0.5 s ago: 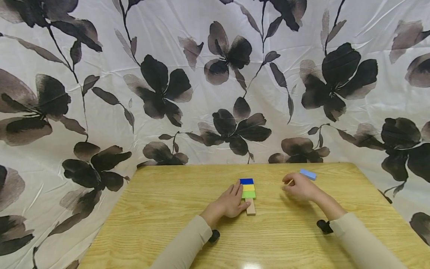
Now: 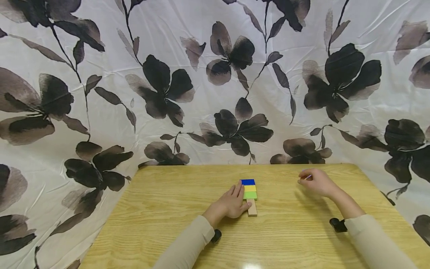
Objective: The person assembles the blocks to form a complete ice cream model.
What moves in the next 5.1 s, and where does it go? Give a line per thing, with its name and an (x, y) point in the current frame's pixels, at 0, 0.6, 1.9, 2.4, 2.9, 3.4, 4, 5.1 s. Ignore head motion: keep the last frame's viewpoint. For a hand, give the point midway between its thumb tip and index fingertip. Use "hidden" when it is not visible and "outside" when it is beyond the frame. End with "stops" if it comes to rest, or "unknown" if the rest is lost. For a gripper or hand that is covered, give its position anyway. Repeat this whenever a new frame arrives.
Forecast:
light blue block: (310, 175) (310, 175) (308, 176) (305, 179) (287, 181) (268, 179) (254, 177) (249, 178)
right hand: (290, 178) (310, 174) (305, 179) (301, 181) (284, 183) (265, 181) (252, 177) (248, 178)

